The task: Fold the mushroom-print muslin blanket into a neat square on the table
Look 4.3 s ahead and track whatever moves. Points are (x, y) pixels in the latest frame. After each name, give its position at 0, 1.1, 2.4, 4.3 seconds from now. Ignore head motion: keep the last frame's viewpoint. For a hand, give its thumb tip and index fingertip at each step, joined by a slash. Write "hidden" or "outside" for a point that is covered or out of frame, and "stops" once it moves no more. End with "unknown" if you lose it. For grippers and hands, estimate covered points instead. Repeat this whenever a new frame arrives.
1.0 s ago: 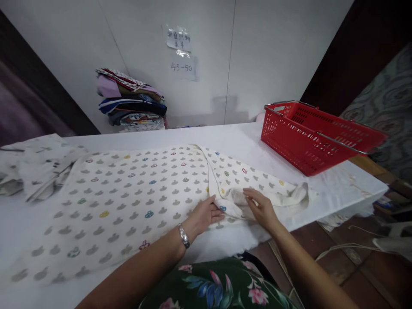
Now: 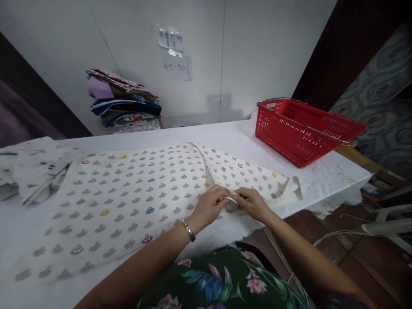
mushroom-print muslin blanket: (167, 189) (168, 190) (190, 183) (193, 179)
left hand: (227, 201)/(231, 201) (239, 180)/(244, 176) (200, 142)/(200, 144) (209, 139)/(208, 139)
right hand: (234, 197)/(232, 201) (246, 185)/(239, 178) unknown

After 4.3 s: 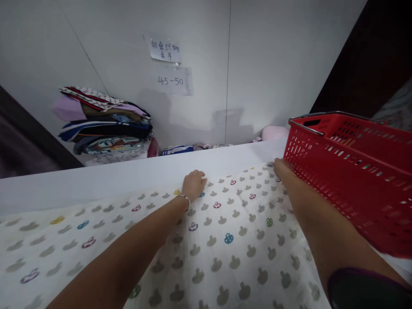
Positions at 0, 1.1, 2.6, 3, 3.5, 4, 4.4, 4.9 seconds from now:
mushroom-print muslin blanket: (174, 257) (181, 260) (166, 266) (162, 270) (180, 279) (169, 301) outside outside
left hand: (207, 179)/(206, 177) (251, 259)/(246, 227) outside/(219, 278) outside/(220, 279) outside/(187, 280) outside outside unknown
right hand: (273, 163)/(273, 163) (411, 275)/(402, 272) (276, 192)/(278, 182) (277, 179)/(280, 173) (260, 196)/(259, 186) (216, 270)/(213, 241) outside/(178, 304) outside

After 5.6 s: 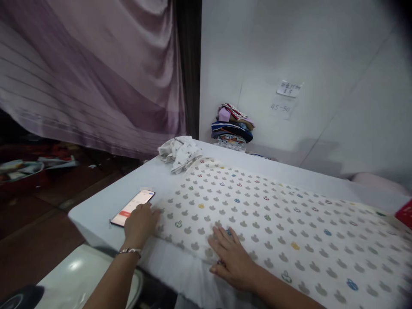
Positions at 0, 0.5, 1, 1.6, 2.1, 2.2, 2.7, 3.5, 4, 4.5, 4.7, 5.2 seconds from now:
mushroom-print muslin blanket: (286, 230) (281, 231) (275, 228) stops
left hand: (158, 208)/(153, 205) (220, 177)/(218, 170) (219, 169)/(216, 163) (248, 170)/(248, 171) (248, 170)/(250, 171) (248, 171)/(250, 172) (252, 169)/(249, 171) (251, 168)/(250, 170) (251, 168)/(250, 170) (252, 169)/(250, 170) (252, 169)/(250, 170) (255, 169)/(256, 171)
right hand: (212, 274)/(208, 242) (239, 204)/(239, 193) (258, 187)/(258, 181) (287, 182)/(284, 182) (287, 182)/(285, 183) (287, 181)/(285, 183) (286, 179)/(284, 180) (317, 189)/(314, 190) (335, 195)/(331, 195) (338, 200)/(335, 200) (339, 200)/(335, 200) (344, 199)/(339, 199)

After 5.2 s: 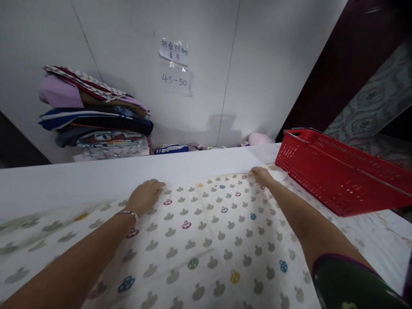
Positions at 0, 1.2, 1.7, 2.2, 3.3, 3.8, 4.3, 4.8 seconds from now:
mushroom-print muslin blanket: (212, 256) (213, 257) (212, 257) (211, 255) (212, 244) (212, 246) stops
right hand: (254, 173)/(251, 173) (246, 171)/(248, 172) (246, 172)/(248, 173) (243, 165)/(246, 168) (274, 179)/(275, 177) (268, 167)/(272, 162) (277, 176)/(279, 173) (276, 176)/(278, 174)

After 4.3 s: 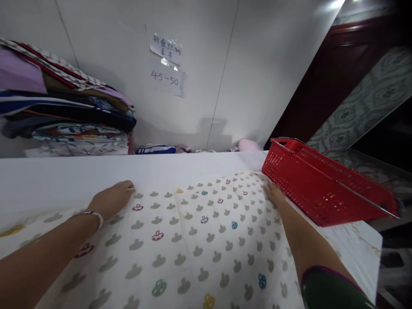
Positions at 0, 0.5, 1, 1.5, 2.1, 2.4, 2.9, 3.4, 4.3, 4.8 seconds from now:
mushroom-print muslin blanket: (190, 266) (190, 266) (185, 275) (169, 296) outside outside outside outside outside outside
left hand: (134, 187)/(132, 192) (134, 187)/(133, 191) outside/(124, 277) outside outside outside outside outside unknown
right hand: (264, 184)/(266, 181) (262, 184)/(264, 182) (308, 242)/(304, 234) (340, 267)/(327, 258) (342, 268)/(333, 263) (352, 274)/(342, 265) (328, 296)/(319, 291) (334, 295)/(331, 301) outside unknown

